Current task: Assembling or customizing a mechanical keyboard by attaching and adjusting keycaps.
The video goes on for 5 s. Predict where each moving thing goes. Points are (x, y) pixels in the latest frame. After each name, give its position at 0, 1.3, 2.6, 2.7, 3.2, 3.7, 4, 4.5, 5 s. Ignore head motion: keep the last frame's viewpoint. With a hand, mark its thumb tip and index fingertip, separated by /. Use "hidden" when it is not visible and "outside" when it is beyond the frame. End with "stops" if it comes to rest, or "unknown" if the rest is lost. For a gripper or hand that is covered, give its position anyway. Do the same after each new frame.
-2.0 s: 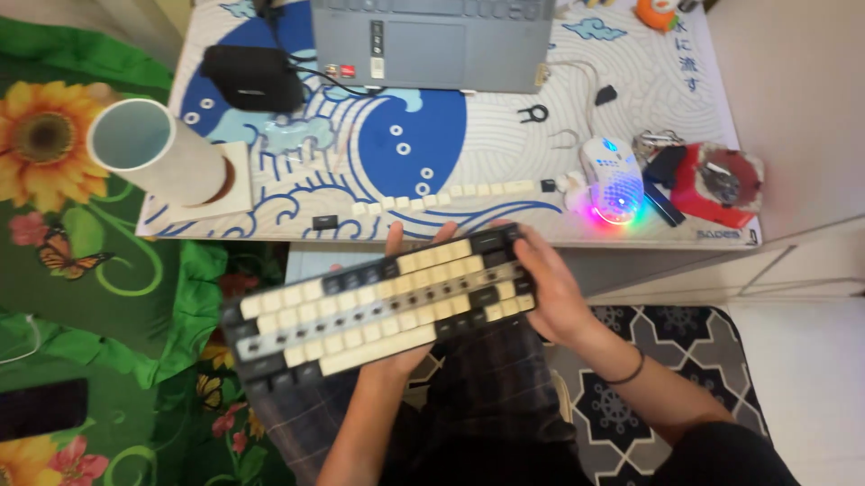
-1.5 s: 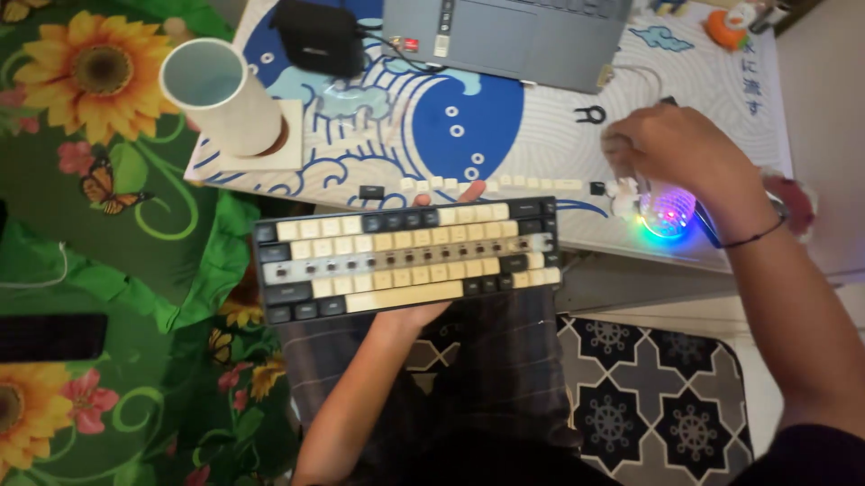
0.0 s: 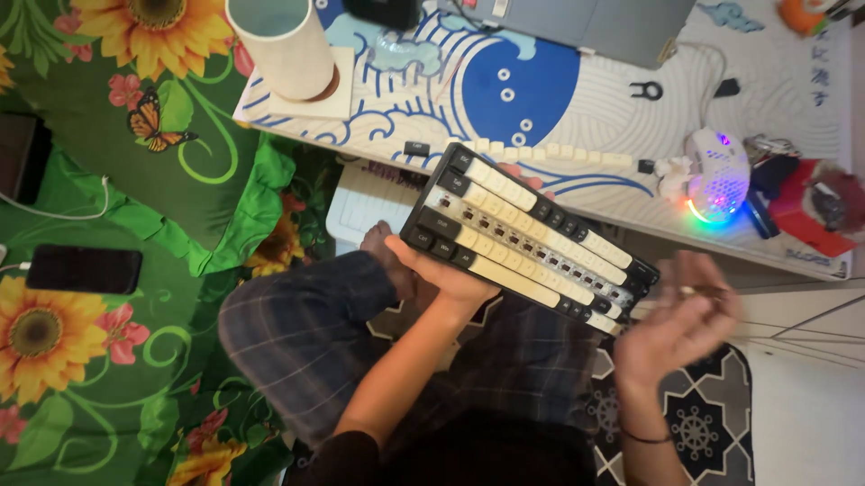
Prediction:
black and cream mechanical keyboard: (527, 243) (532, 214) (524, 218) (526, 217) (526, 224) (472, 272) (441, 277) stops
wire keycap puller: (692, 292) (483, 238) (481, 239) (483, 243) hidden hidden hidden hidden hidden
left hand: (382, 240)/(497, 162) (457, 181)/(513, 157) (403, 233)/(467, 185) (404, 235)/(469, 183) (391, 269)/(458, 203) (357, 307)/(443, 233) (349, 310)/(415, 248) (353, 308)/(420, 246) (361, 306)/(420, 244)
right hand: (706, 297)/(716, 278) (483, 271)/(488, 212) (482, 268)/(490, 222) (483, 269)/(492, 222) (487, 260)/(509, 241) (432, 309)/(444, 288) (408, 309)/(414, 293) (411, 306)/(421, 294) (417, 305)/(428, 293)

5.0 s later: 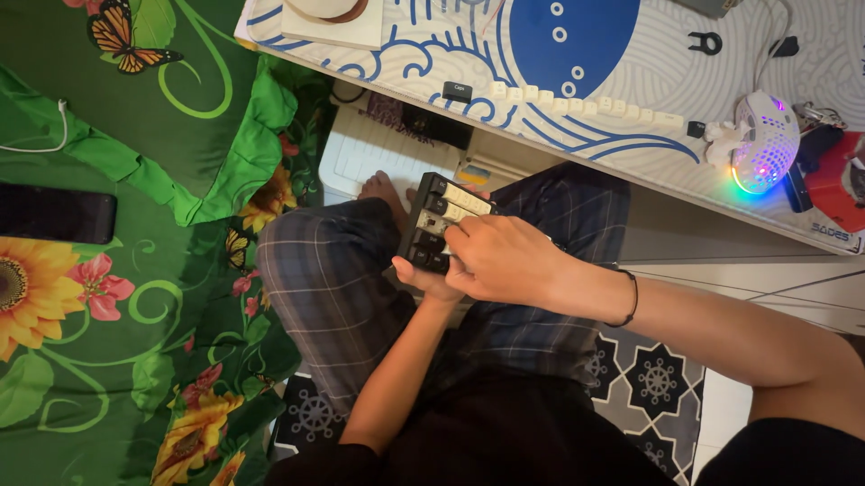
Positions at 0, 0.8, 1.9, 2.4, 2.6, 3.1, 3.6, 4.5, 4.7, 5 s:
wire keycap puller: hidden (564, 164) (597, 143) (456, 232) (455, 239) (453, 255) (454, 251) hidden hidden hidden
small cream keycap: hidden (543, 153) hidden (593, 130) stops
left hand: (391, 261)/(454, 194) (356, 252)/(418, 179) (357, 255)/(421, 177) (363, 256)/(432, 180) (366, 261)/(438, 188) (369, 272)/(443, 188) (383, 265)/(459, 192) (397, 272)/(474, 199) stops
right hand: (457, 263)/(469, 250) (545, 175)/(564, 159) (585, 152)/(604, 132) (464, 243)/(453, 221) (462, 254)/(436, 217) (445, 285)/(442, 242) (438, 277)/(440, 239) (451, 266)/(462, 247) (439, 266)/(462, 244) (449, 255)/(465, 245)

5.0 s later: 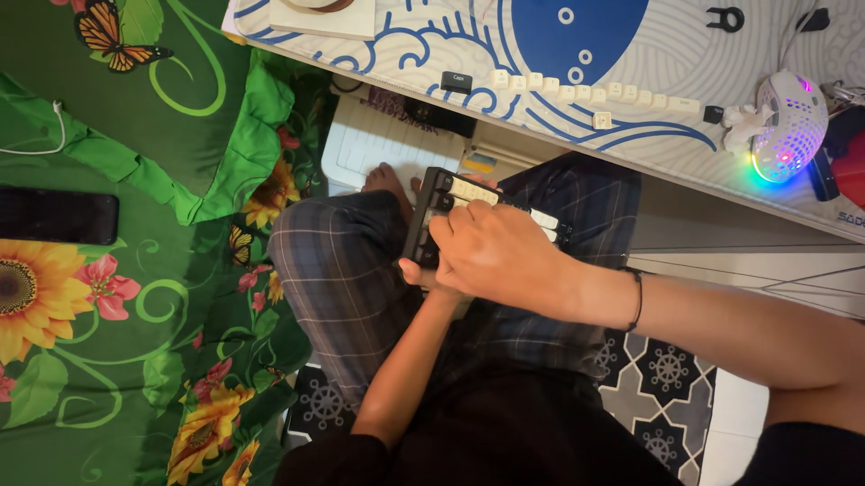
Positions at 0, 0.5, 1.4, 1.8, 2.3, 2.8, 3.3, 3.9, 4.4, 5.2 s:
black and cream mechanical keyboard: (484, 234) (483, 228) (449, 222) (450, 229) (446, 250) (485, 241) stops
wire keycap puller: hidden hidden (518, 233) (517, 219) (512, 224) (529, 223) (568, 189) (605, 145) (634, 110) (638, 123)
black Shift keycap: hidden hidden hidden hidden (503, 205) (516, 197) (546, 181) (550, 122) (557, 118) (560, 121)
small cream keycap: (601, 120) (601, 120) (601, 120) (601, 120) (601, 120) (601, 120) (601, 120) (619, 101) (604, 112) (597, 118)
left hand: (398, 270)/(467, 190) (401, 265)/(469, 188) (340, 245)/(387, 165) (332, 269)/(385, 175) (325, 289)/(324, 248) (385, 244)/(367, 223) (532, 181)/(524, 174) (549, 120)/(541, 105) (558, 119)/(548, 102) (561, 123)/(550, 107)
right hand: (446, 253)/(461, 243) (452, 255)/(465, 247) (504, 234)/(523, 217) (503, 227)/(520, 212) (502, 229)/(518, 217) (516, 218)/(531, 206) (568, 202)/(582, 180) (617, 123)/(644, 110) (613, 114)/(625, 106) (609, 125)/(624, 115)

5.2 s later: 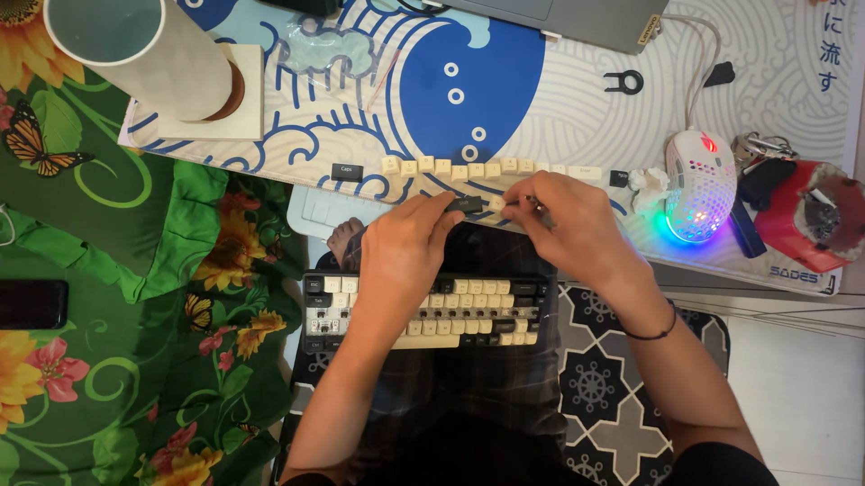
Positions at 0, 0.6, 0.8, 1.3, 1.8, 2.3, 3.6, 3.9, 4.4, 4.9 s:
wire keycap puller: (537, 207) (528, 209) (530, 204) (446, 178) (386, 165) (412, 161) (466, 116) (494, 160) (484, 163) (473, 157)
black Caps keycap: (347, 173) (347, 173) (347, 173) (347, 173) (361, 172) (371, 172) hidden (354, 121) stops
small cream keycap: (408, 169) (408, 169) (408, 169) (408, 169) (405, 169) (403, 169) (404, 117) stops
small cream keycap: (426, 163) (426, 163) (426, 163) (426, 163) (426, 163) (426, 163) (426, 163) (426, 163) (436, 153) (434, 131)
left hand: (458, 213)/(448, 198) (462, 216)/(454, 198) (455, 217)/(442, 190) (338, 197)/(329, 158) (364, 190)/(354, 146) (376, 187)/(365, 136) (391, 147)/(384, 93) (432, 168)/(440, 120) (431, 159)/(447, 116) (429, 135)/(452, 78)
right hand: (510, 209)/(522, 200) (503, 216)/(519, 203) (504, 214)/(522, 201) (422, 191)/(421, 165) (380, 181)/(386, 160) (403, 185)/(404, 156) (444, 128)/(451, 120) (472, 175)/(476, 159) (469, 190)/(474, 167) (458, 176)/(468, 159)

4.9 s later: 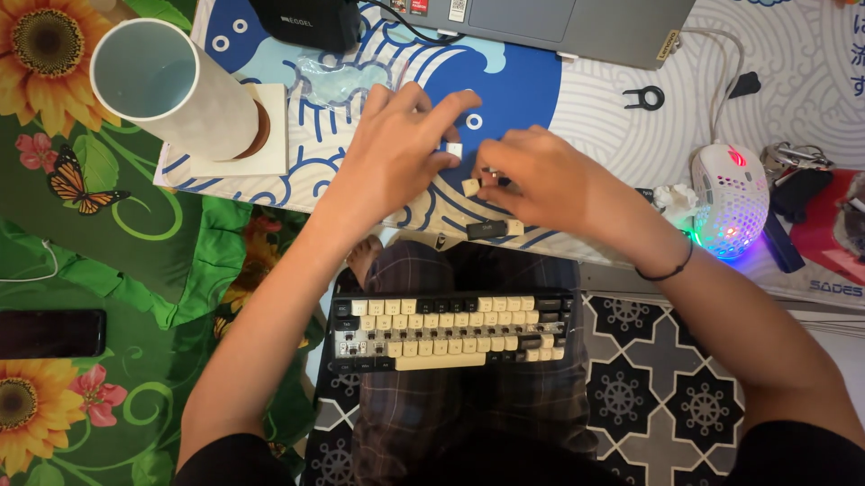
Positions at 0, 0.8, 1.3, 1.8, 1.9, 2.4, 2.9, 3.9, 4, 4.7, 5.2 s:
wire keycap puller: (496, 177) (487, 110) (577, 174) (577, 166) (576, 159) (557, 122) (652, 169) (628, 103) (637, 107) (653, 133) (593, 168)
small cream keycap: (454, 150) (447, 138) (431, 132) stops
small cream keycap: (470, 186) (463, 137) (446, 129) stops
small cream keycap: hidden (480, 134) (469, 130) (459, 126) stops
small cream keycap: (517, 194) (517, 194) (526, 195) (527, 179) (525, 170) hidden hidden hidden hidden (474, 124) (474, 124)
small cream keycap: hidden (540, 190) (540, 190) (546, 179) (544, 172) hidden hidden hidden hidden (490, 124) (490, 124)
long cream Enter keycap: (609, 190) (609, 190) (609, 190) (609, 190) (609, 190) (609, 190) (607, 172) (603, 132) (605, 134) (589, 121) (589, 121)
small black keycap: (644, 194) (644, 194) (644, 194) (644, 194) (644, 194) (644, 194) (644, 194) (644, 194) (644, 194) (626, 144) (619, 127)
left hand: (452, 157)/(476, 102) (448, 148)/(466, 81) (523, 201)/(551, 132) (542, 191)/(573, 128) (539, 182)/(572, 117) (516, 138)/(585, 61) (561, 178)/(626, 90) (583, 141)/(631, 72) (584, 140)/(633, 64) (411, 143)/(403, 63) (411, 205)/(405, 142)
right hand: (482, 195)/(492, 179) (471, 148)/(487, 117) (556, 209)/(564, 180) (560, 191)/(573, 170) (559, 180)/(571, 160) (543, 141)/(548, 123) (621, 184)/(637, 162) (611, 146)/(626, 115) (618, 148)/(635, 117) (637, 160)/(648, 138) (599, 168)/(622, 145)

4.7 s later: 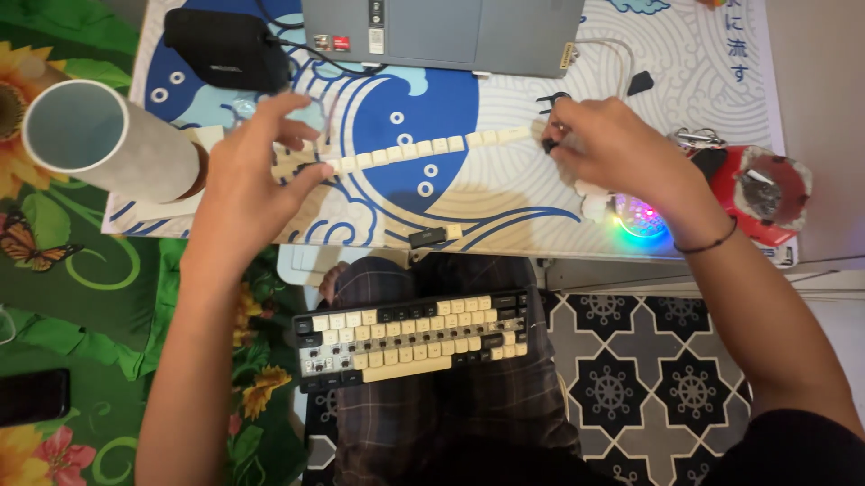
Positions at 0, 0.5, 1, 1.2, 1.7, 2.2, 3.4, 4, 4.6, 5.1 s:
black and cream mechanical keyboard: (412, 340) (412, 340) (412, 340) (412, 340) (412, 340) (408, 330) (370, 343) (395, 337) stops
wire keycap puller: (561, 130) (510, 169) (454, 211) (430, 201) (333, 185) (388, 281) (363, 401) (387, 399) (389, 402) hidden
black Shift keycap: (427, 238) (427, 238) (403, 226) (304, 202) (292, 204) (288, 222) stops
small cream keycap: (454, 231) (454, 231) (433, 219) (408, 207) (317, 198) (314, 216) stops
small black keycap: (549, 143) (532, 129) stops
left hand: (332, 169)/(305, 98) (342, 227)/(323, 169) (389, 246)/(387, 198) (310, 222)/(280, 167) (291, 216)/(247, 158) (259, 389)/(287, 314) outside/(252, 352) (266, 478)/(293, 339) outside/(291, 353) (272, 482)/(294, 342)
right hand: (552, 156)/(557, 135) (515, 168)/(531, 145) (435, 231)/(452, 215) (405, 219)/(426, 203) (317, 212)/(329, 193) (395, 290)/(384, 274) (359, 423)/(358, 387) (373, 427)/(385, 385) (378, 424)/(386, 380) (389, 411)/(394, 397)

